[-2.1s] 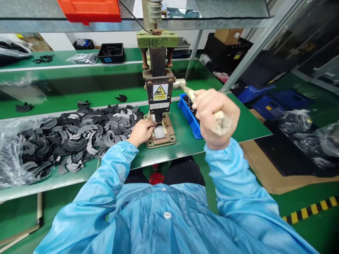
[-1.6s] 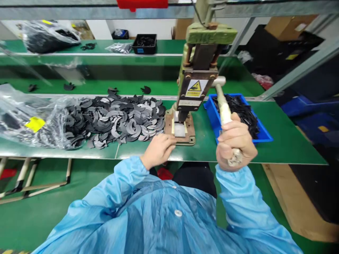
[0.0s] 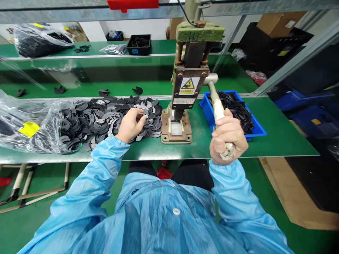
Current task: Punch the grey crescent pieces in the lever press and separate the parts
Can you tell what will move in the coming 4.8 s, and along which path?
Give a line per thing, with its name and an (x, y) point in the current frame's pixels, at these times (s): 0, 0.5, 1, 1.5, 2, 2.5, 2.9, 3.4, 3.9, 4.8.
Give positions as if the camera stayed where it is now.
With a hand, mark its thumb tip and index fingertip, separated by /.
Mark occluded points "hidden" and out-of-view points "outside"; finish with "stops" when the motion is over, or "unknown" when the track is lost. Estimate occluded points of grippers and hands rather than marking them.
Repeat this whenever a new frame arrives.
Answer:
grey crescent piece: (142, 115) (164, 122) (172, 116) (172, 123) stops
grey crescent piece: hidden hidden hidden hidden hidden hidden hidden hidden (121, 123) (139, 119)
left hand: (147, 117)/(144, 115) (167, 121)/(160, 120) (177, 120)/(170, 118) (178, 121)/(175, 118) (176, 118)/(169, 120) (176, 121)/(170, 123) (178, 122)/(175, 122) (119, 127)/(118, 123) (132, 131)/(124, 123) (143, 120)/(139, 125)

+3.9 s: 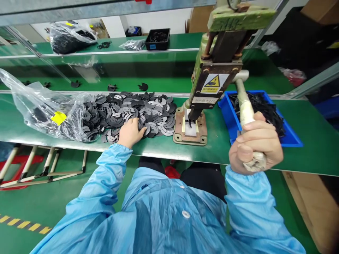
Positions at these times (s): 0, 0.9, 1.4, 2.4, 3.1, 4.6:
tape-wrapped press lever: (246, 113) (248, 114) (248, 114) (248, 113) (253, 112) outside
black plastic strip: (191, 121) (191, 121) (191, 121) (191, 121) (191, 121) (186, 145)
grey crescent piece: (190, 122) (190, 122) (190, 122) (190, 122) (190, 122) (184, 141)
grey crescent piece: (136, 119) (154, 116) (183, 117) (184, 118) (183, 122) (179, 148)
left hand: (145, 127)/(138, 119) (157, 118)/(153, 123) (186, 120)/(182, 121) (188, 121)/(182, 121) (184, 120)/(180, 122) (180, 144)/(169, 148)
right hand: (241, 149)/(241, 149) (241, 148)/(241, 148) (240, 147)/(241, 148) (245, 146)/(243, 149) (251, 144)/(251, 143) (182, 150)/(182, 147)

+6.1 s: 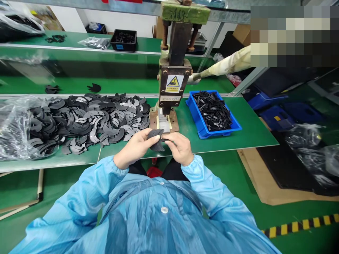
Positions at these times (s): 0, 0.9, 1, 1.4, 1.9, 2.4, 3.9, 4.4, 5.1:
tape-wrapped press lever: (239, 60) (239, 60) (239, 60) (239, 60) (239, 60) (239, 60) (239, 60) (247, 59) (202, 106)
black plastic strip: (164, 140) (124, 85) stops
grey crescent piece: (158, 146) (124, 85) stops
grey crescent piece: (155, 134) (124, 85) stops
black plastic strip: hidden hidden hidden hidden hidden (223, 113) (169, 148) (162, 118) (164, 119)
right hand: (165, 143)/(162, 138) (188, 129)/(186, 128) (188, 129)/(185, 128) (187, 131)/(183, 130) (218, 125)/(216, 125) (221, 111)/(227, 110) (174, 150)/(174, 145) (266, 48)/(242, 44) (194, 132)/(196, 132)

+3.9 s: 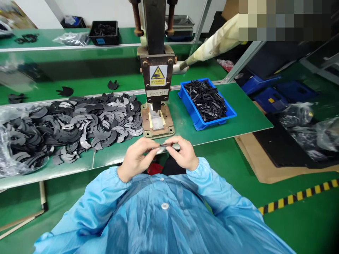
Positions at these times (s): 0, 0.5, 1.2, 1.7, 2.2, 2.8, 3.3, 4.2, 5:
tape-wrapped press lever: (220, 42) (232, 34) (191, 97) (188, 95) (189, 95) stops
black plastic strip: (163, 145) (155, 114) stops
grey crescent piece: hidden hidden hidden (110, 136) (111, 134) (138, 124) (151, 115) (155, 116) (155, 116)
left hand: (157, 148)/(158, 145) (149, 116)/(152, 115) (152, 122)/(155, 119) (117, 140)/(113, 136) (109, 133)/(110, 130) (139, 120)/(136, 119) (155, 113)/(148, 114) (143, 115)/(141, 115) (138, 124)/(132, 125)
right hand: (169, 147)/(167, 141) (251, 15)/(224, 16) (185, 126)/(188, 126) (188, 125)/(189, 126) (188, 125)/(188, 126) (189, 125)/(189, 127) (190, 127)/(188, 127) (189, 124)/(190, 127) (189, 124)/(190, 126)

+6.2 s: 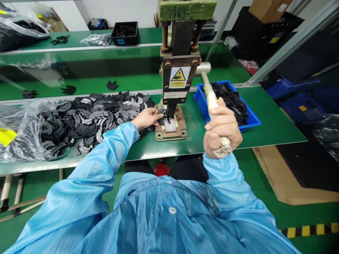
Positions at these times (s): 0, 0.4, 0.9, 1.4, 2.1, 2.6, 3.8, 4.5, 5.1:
tape-wrapped press lever: (212, 102) (211, 101) (273, 22) (292, 28) stops
black plastic strip: (170, 118) (170, 118) (167, 118) (166, 141) (168, 145) (172, 146) (144, 82) stops
grey crescent piece: (168, 119) (168, 119) (165, 117) (165, 141) (164, 149) (169, 140) (144, 82) stops
grey crescent piece: (160, 115) (160, 116) (158, 118) (152, 141) (157, 142) (164, 139) (144, 82) stops
left hand: (165, 116)/(158, 117) (167, 117)/(157, 117) (165, 116)/(157, 119) (164, 138)/(153, 140) (165, 138)/(161, 138) (169, 140)/(159, 149) (138, 81)/(135, 79) (157, 149)/(158, 152) (160, 151)/(159, 155)
right hand: (210, 134)/(209, 134) (210, 135)/(210, 135) (249, 77)/(284, 27) (160, 143)/(163, 138) (169, 146)/(167, 142) (171, 145)/(169, 143) (195, 132)/(193, 129) (209, 132)/(204, 133) (233, 113)/(236, 115)

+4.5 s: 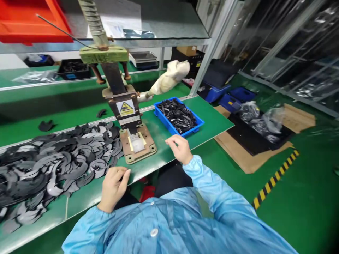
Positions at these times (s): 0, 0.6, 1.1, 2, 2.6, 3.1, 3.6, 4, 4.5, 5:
tape-wrapped press lever: (163, 83) (163, 83) (163, 83) (163, 83) (164, 81) (154, 118) (150, 122) stops
black plastic strip: hidden (184, 120) (156, 153) (140, 174) (127, 141) (132, 139) (127, 139) stops
grey crescent piece: hidden hidden hidden hidden hidden hidden hidden (96, 169) (105, 164) (111, 176)
left hand: (128, 172)/(130, 175) (133, 173)/(132, 178) (135, 170)/(133, 162) (142, 170)/(141, 174) (128, 138)/(124, 137) (131, 139)/(134, 138) (97, 149)/(99, 145) (98, 178)/(98, 166) (106, 166)/(109, 163) (117, 189)/(110, 176)
right hand: (168, 140)/(166, 142) (183, 119)/(186, 120) (158, 154)/(159, 153) (145, 172)/(145, 169) (160, 104)/(157, 97) (159, 124)/(169, 132) (159, 147)/(163, 149) (158, 148)/(163, 148) stops

